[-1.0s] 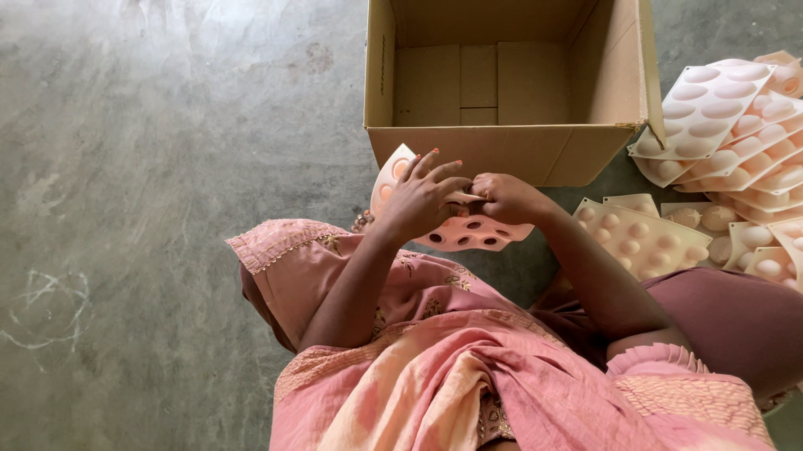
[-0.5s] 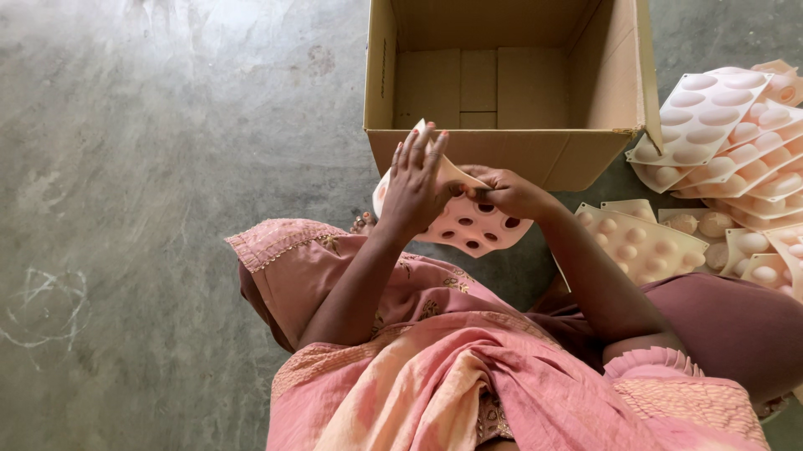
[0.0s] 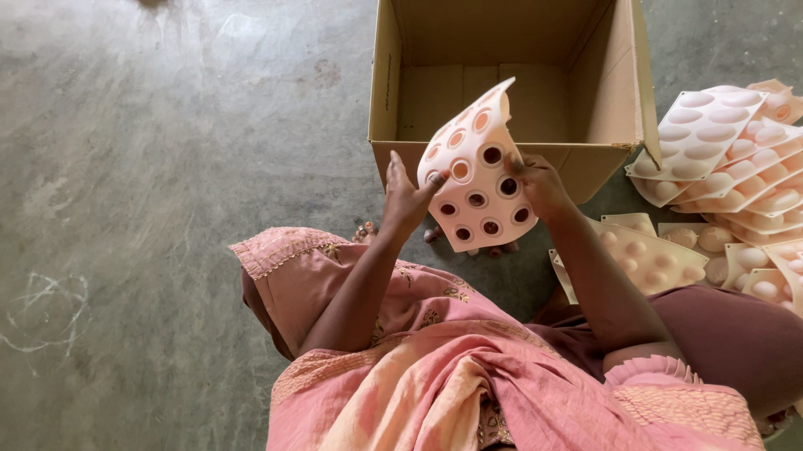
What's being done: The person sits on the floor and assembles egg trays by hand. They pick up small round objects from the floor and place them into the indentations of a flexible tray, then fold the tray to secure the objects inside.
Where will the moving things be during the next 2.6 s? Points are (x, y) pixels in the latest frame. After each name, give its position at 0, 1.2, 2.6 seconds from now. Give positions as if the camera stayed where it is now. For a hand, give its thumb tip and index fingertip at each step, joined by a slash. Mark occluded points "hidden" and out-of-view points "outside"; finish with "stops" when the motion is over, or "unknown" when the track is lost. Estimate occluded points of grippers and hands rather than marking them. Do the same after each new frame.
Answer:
flexible pale pink silicone mold tray: (474, 173) (466, 151) (469, 164)
left hand: (447, 174)/(392, 154) (417, 154)/(437, 150) (436, 163)/(449, 166)
right hand: (512, 155)/(493, 163) (529, 140)/(510, 149) (487, 160)/(472, 177)

